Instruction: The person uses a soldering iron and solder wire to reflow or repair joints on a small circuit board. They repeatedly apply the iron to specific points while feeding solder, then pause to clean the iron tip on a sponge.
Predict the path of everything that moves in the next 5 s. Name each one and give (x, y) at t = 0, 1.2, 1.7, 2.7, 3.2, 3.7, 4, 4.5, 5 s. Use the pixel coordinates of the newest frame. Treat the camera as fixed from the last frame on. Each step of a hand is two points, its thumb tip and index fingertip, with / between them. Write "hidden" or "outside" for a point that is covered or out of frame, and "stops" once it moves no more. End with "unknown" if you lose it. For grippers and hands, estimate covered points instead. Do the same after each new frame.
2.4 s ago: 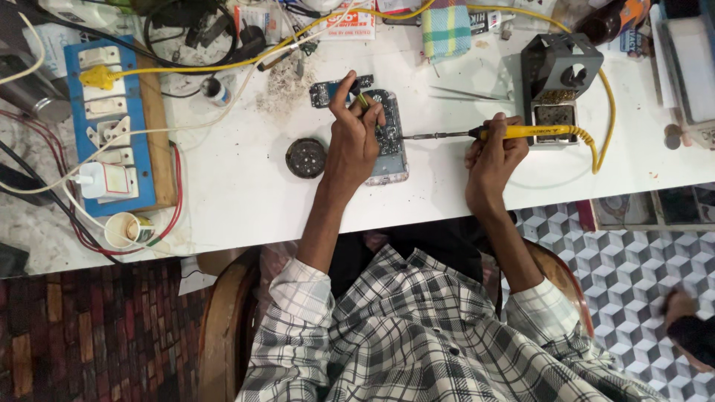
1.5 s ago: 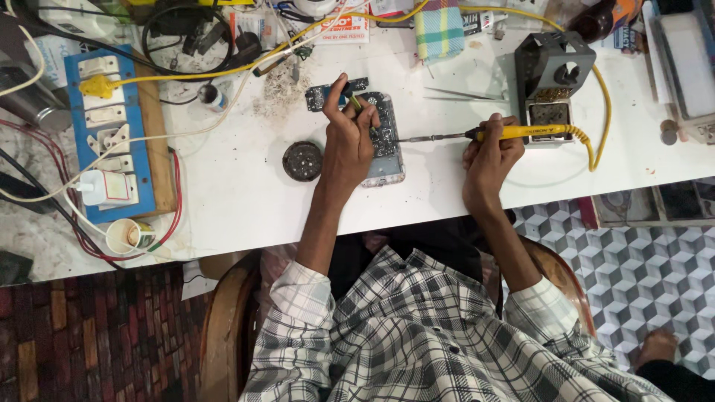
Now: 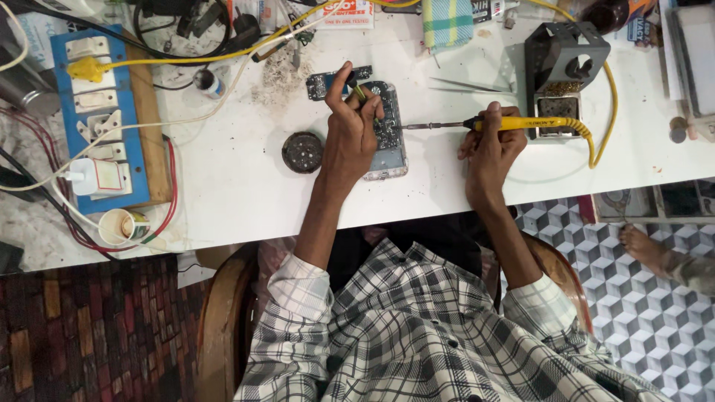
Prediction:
yellow soldering iron: (499, 123) (500, 121) (501, 121) (501, 120) (500, 122) (514, 137) stops
right hand: (497, 105)/(486, 125) (499, 103)/(484, 122) (495, 102)/(483, 120) (501, 101)/(486, 120) (497, 102)/(485, 120) (519, 120)/(503, 133) (511, 119)/(496, 132) stops

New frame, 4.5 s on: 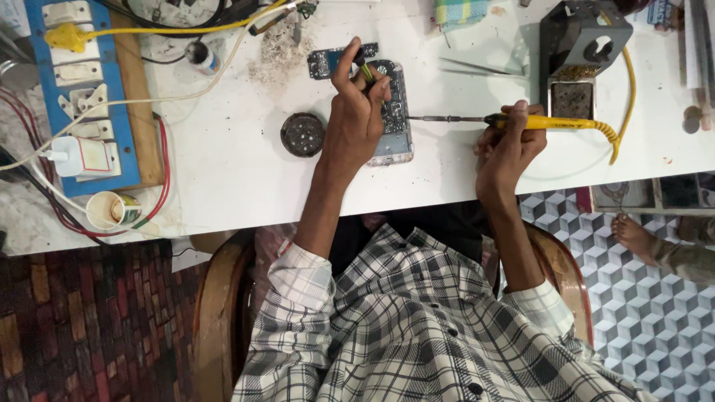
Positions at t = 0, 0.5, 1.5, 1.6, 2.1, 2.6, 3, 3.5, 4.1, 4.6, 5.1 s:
yellow soldering iron: (520, 122) (516, 122) (557, 107) (560, 109) (539, 108) (556, 117) (545, 111) (557, 104) (523, 119) (529, 119) (528, 125)
right hand: (525, 103)/(507, 117) (520, 104)/(505, 115) (550, 84)/(553, 101) (559, 90)/(565, 100) (530, 109)/(531, 89) (552, 107)/(553, 110) (540, 102)/(538, 89) (549, 101)/(557, 77) (530, 102)/(516, 109) (523, 107)/(516, 111) (541, 109)/(518, 121)

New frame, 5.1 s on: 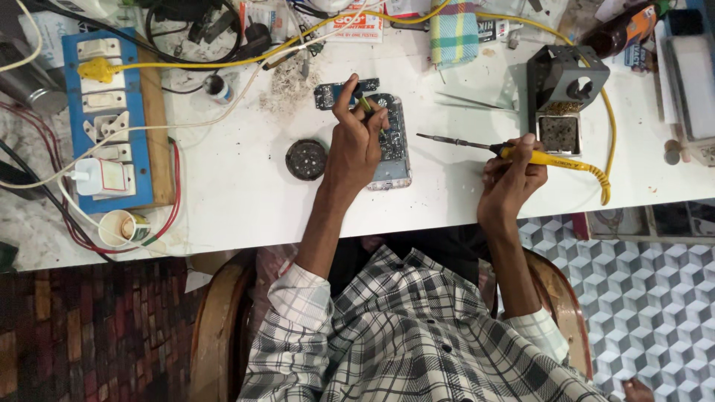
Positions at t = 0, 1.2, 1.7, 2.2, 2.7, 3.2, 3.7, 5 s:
right hand: (532, 139)/(511, 150) (514, 135)/(498, 148) stops

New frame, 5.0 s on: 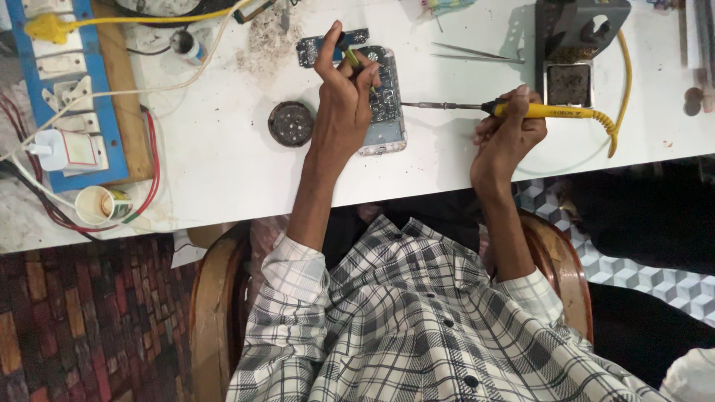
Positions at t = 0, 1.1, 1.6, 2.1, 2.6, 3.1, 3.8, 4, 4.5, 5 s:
opened phone with exposed circuit board: (380, 100) (382, 100) (384, 101) (387, 101) (387, 101) (383, 107) (387, 120) (392, 118) (396, 114) (396, 114)
small green and black screwdriver: (353, 59) (368, 114) (311, 46) (316, 34) (322, 41) (329, 53) (352, 124) (370, 130) (307, 151) (314, 220)
left hand: (371, 69)/(336, 28) (385, 117)/(356, 88) (321, 58)/(293, 20) (327, 45)/(302, 5) (332, 54)/(313, 9) (334, 66)/(318, 19) (365, 129)/(342, 103) (385, 135)/(366, 118) (277, 137)/(289, 97) (313, 191)/(332, 180)
right hand: (524, 90)/(504, 107) (535, 92)/(512, 105) (535, 94)/(513, 104) (536, 91)/(513, 103) (534, 92)/(510, 107) (535, 90)/(516, 105) (535, 93)/(511, 107) (538, 93)/(514, 106) (535, 97)/(514, 110) (537, 99)/(517, 112)

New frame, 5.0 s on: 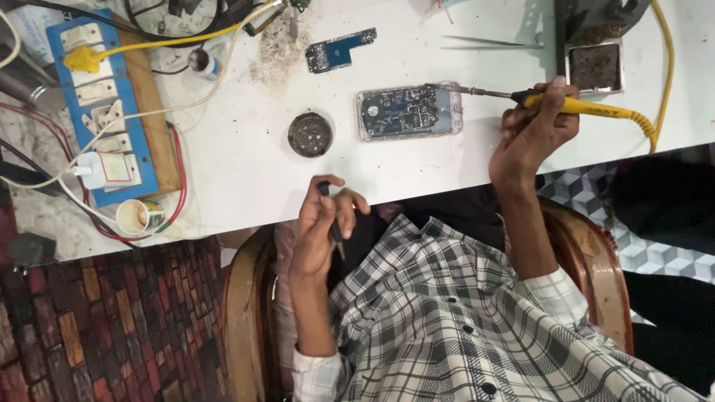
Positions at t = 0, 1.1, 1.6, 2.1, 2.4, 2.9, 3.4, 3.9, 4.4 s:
yellow soldering iron: (545, 103) (534, 117) (533, 114) (531, 107) (528, 104) (532, 105) (524, 101) (531, 101) (525, 96)
opened phone with exposed circuit board: (409, 112) (409, 113) (408, 114) (406, 110) (401, 110) (406, 107) (402, 106) (403, 106) (396, 103)
small green and black screwdriver: (333, 221) (367, 77) (334, 85) (349, 95) (331, 109) (357, 101) (353, 92) (335, 95) (345, 72)
left hand: (330, 193)/(349, 181) (372, 64)/(387, 57) (342, 73)/(356, 66) (352, 90)/(361, 84) (340, 98)/(353, 85) (365, 96)/(374, 78) (360, 83)/(374, 73) (339, 85)/(354, 65) (353, 65)/(369, 52)
right hand: (562, 84)/(540, 98) (542, 96)/(529, 112) (544, 89)/(529, 111) (540, 86)/(525, 106) (534, 82)/(517, 101) (540, 82)/(524, 101) (530, 77)/(513, 97) (540, 78)/(521, 97) (530, 75)/(514, 91)

